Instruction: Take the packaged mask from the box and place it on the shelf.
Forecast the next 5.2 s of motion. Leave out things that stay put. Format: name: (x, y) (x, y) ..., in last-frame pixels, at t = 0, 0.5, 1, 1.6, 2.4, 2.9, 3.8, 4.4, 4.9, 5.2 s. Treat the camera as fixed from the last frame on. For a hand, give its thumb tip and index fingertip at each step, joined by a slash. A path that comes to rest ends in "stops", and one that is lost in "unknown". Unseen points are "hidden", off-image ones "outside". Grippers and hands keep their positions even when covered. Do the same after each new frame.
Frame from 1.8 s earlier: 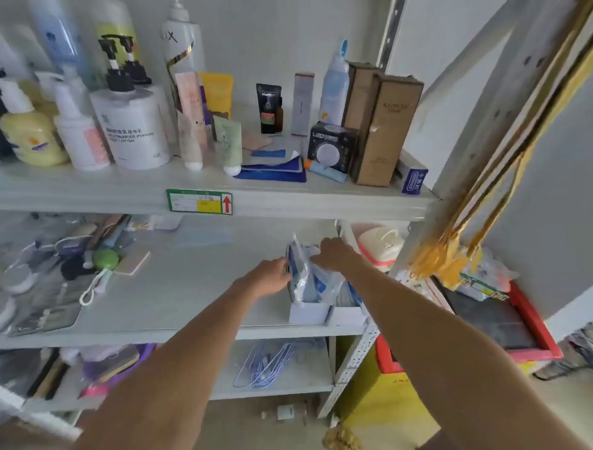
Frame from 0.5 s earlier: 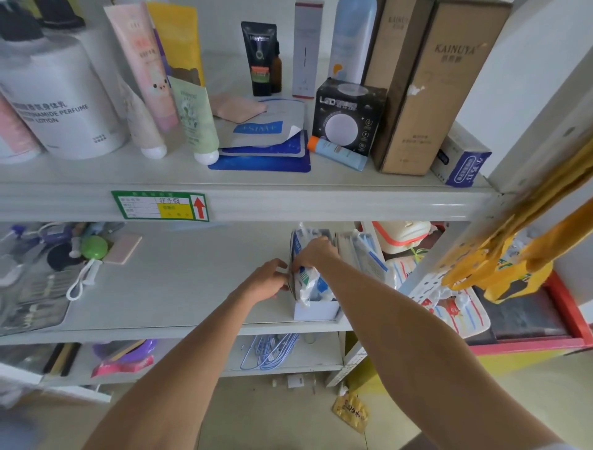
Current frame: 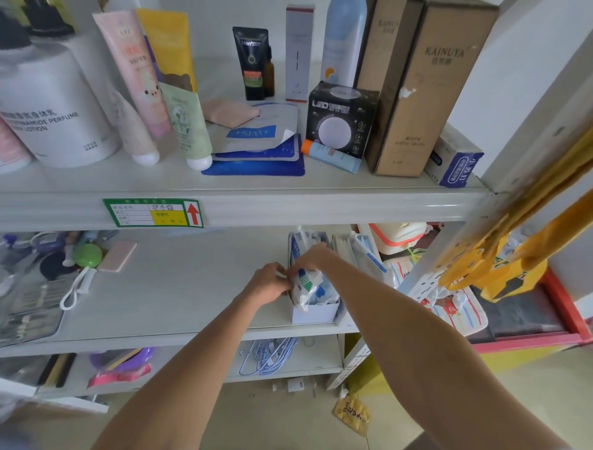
bundle of packaged masks: (311, 278) (305, 280) (300, 284) (302, 283) (313, 286) (313, 285) (322, 268) (308, 256) (210, 268) (200, 286)
open pale blue cardboard box: (314, 302) (311, 302) (308, 303) (309, 305) (318, 307) (318, 307) (317, 302) (310, 281) stops
left hand: (288, 285)/(286, 276) (282, 290)/(285, 284) (281, 290)/(285, 288) (282, 289)/(287, 287) (294, 284)/(293, 285) (294, 284)/(294, 285) (302, 264)/(296, 260) (271, 247)/(284, 253) (188, 277)/(186, 258) (175, 274)/(161, 270)
right hand: (284, 263)/(313, 252) (295, 269)/(308, 256) (292, 270)/(303, 262) (296, 275)/(311, 260) (298, 277)/(317, 259) (295, 281)/(326, 251) (308, 261)/(323, 247) (299, 233)/(312, 234) (204, 230)/(213, 238) (204, 262)/(224, 267)

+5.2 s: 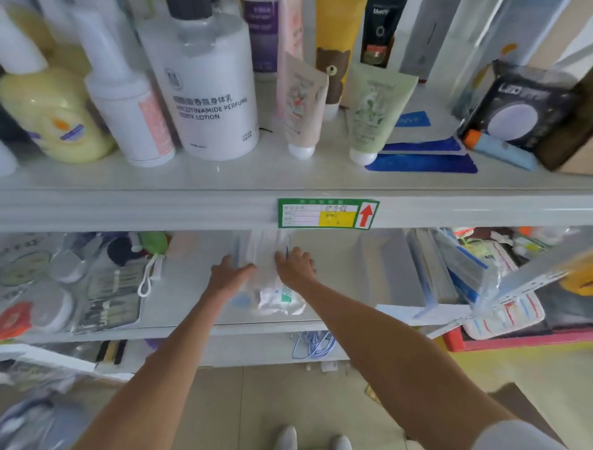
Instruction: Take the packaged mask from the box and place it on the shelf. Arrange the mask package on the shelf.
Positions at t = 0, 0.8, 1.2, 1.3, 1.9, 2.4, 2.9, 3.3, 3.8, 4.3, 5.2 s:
bundle of packaged masks: (269, 275) (270, 267) (270, 267) (270, 267) (270, 267) (270, 267) (270, 267) (270, 267) (270, 267) (277, 268) (256, 268)
stack of packaged masks: (451, 266) (451, 266) (449, 279) (449, 273) (448, 258) (443, 267) (465, 272) (395, 254) (330, 256) (330, 257) (335, 254)
left hand: (256, 265)/(232, 258) (409, 258)/(404, 261) (433, 275)/(427, 272) (432, 276)/(424, 271) (431, 275)/(423, 271) (432, 275)/(425, 276) (429, 278)/(426, 280) (363, 220)/(382, 233) (321, 237)/(314, 232) (257, 271)/(249, 261) (263, 305)/(259, 305)
right hand: (280, 252)/(295, 257) (427, 229)/(429, 228) (431, 259)/(448, 250) (429, 255)/(448, 245) (447, 258)/(464, 253) (440, 268)/(462, 241) (455, 246)/(471, 228) (401, 225)/(410, 224) (330, 227)/(346, 221) (335, 274)/(337, 260) (271, 314)/(263, 263)

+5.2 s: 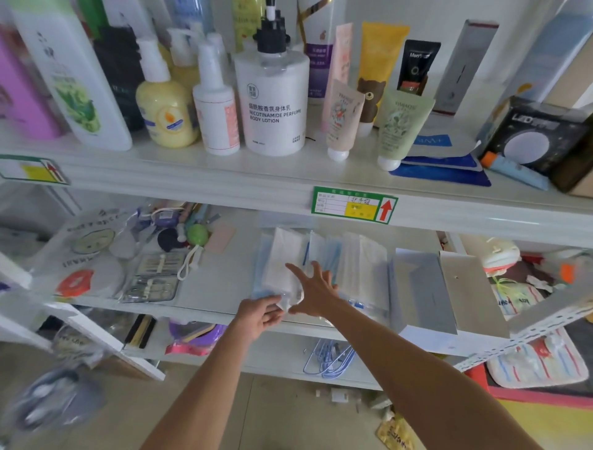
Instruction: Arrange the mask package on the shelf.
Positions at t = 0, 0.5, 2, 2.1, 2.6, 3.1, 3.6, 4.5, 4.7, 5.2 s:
blue-striped mask package: (289, 297) (261, 298) (224, 297) (223, 296) (207, 284) (193, 288) (229, 276) (252, 265) stops
blue and green striped mask package: hidden hidden hidden hidden hidden hidden hidden (327, 297) (331, 292) (291, 257)
left hand: (284, 302)/(280, 302) (249, 286)/(241, 284) (220, 289)/(213, 307) (219, 286)/(213, 306) (193, 294)/(191, 312) (180, 303)/(179, 316) (216, 296)/(214, 303) (318, 294)/(301, 284) (326, 299)/(317, 289) (271, 260)/(268, 262)
right hand: (290, 312)/(289, 265) (285, 285)/(270, 266) (225, 275)/(229, 257) (234, 279)/(234, 260) (258, 286)/(249, 250) (243, 301)/(242, 271) (266, 294)/(266, 270) (316, 286)/(341, 272) (305, 269)/(336, 251) (317, 270)/(340, 257)

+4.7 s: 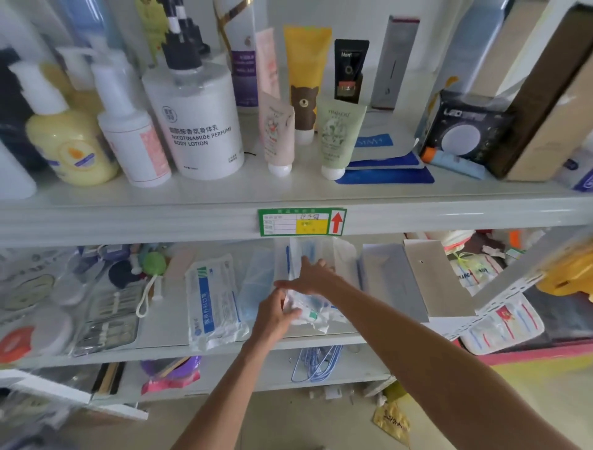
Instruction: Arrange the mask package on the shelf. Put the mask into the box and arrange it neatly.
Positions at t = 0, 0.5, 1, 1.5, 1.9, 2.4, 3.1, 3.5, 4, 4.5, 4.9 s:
stack of packaged masks: (332, 260) (332, 260) (332, 260) (332, 260) (332, 260) (332, 260) (316, 282) (324, 283) (336, 287) (353, 277) (419, 279)
blue and green striped mask package: (304, 302) (258, 274) (218, 297) (227, 294) stops
blue-striped mask package: hidden hidden (335, 308) (335, 308) (343, 308) (205, 280) (202, 288) stops
left hand: (300, 310)/(289, 302) (237, 280)/(234, 283) (194, 320)/(188, 327) (318, 316)/(317, 313) (328, 311)/(329, 314) (187, 311)/(188, 313) (277, 287)/(283, 279) (303, 288)/(290, 267) (325, 277)/(320, 275) (345, 260)/(350, 257) (365, 283)/(366, 285)
right hand: (273, 283)/(304, 257) (286, 281)/(309, 262) (292, 273)/(313, 264) (314, 293)/(331, 259) (317, 282)/(335, 254) (313, 285)/(324, 258) (294, 275)/(330, 250) (316, 275)/(339, 259) (320, 272)/(336, 268) (337, 253)/(336, 259) (400, 256)/(409, 254)

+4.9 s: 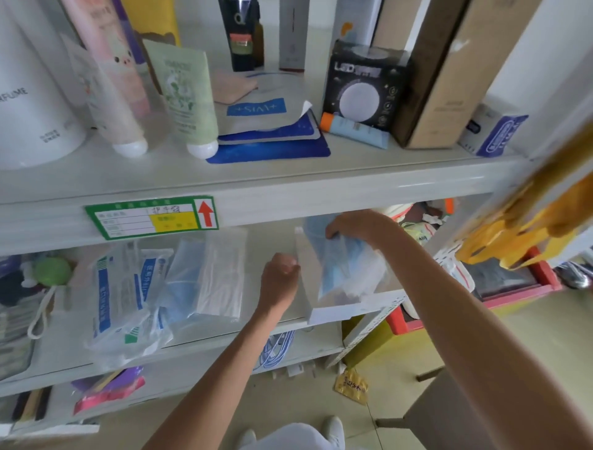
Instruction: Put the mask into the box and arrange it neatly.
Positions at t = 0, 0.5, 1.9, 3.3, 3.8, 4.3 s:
bundle of packaged masks: (206, 276) (206, 276) (206, 276) (217, 275) (227, 280) (239, 280)
stack of packaged masks: (345, 260) (330, 265) (323, 261) (320, 255) stops
left hand: (295, 268)/(297, 270) (296, 276)/(298, 278) (306, 270)/(299, 260) (190, 282)/(167, 264) (201, 273)/(193, 276) (217, 265)/(189, 275)
right hand: (326, 237)/(336, 233) (324, 249)/(331, 241) (325, 253)/(335, 231) (242, 265)/(247, 248) (210, 277)/(251, 270) (211, 286)/(245, 271)

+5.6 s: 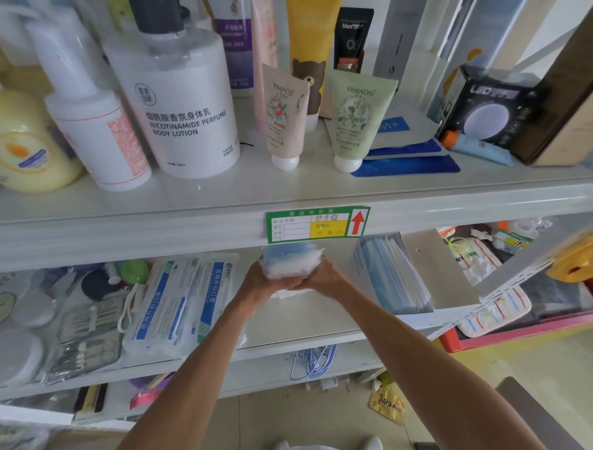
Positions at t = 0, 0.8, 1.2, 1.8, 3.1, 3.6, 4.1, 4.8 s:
bundle of packaged masks: (291, 262) (451, 266) (447, 275) (431, 255) (430, 260) (427, 258) (422, 262) (431, 266)
blue packaged mask: hidden hidden hidden hidden (434, 257) (433, 253) (432, 257) (456, 250)
left hand: (302, 283)/(293, 256) (418, 271)/(419, 260) (434, 296)/(427, 294) (434, 308)/(428, 314) (437, 303)/(437, 282) (434, 305)/(431, 288) (426, 304)/(422, 292) (393, 297)/(373, 269)
right hand: (295, 292)/(294, 266) (434, 254)/(452, 242) (430, 274)/(437, 253) (427, 265)/(436, 247) (441, 270)/(445, 247) (431, 274)/(432, 268) (432, 284)/(430, 272) (468, 267)/(473, 236)

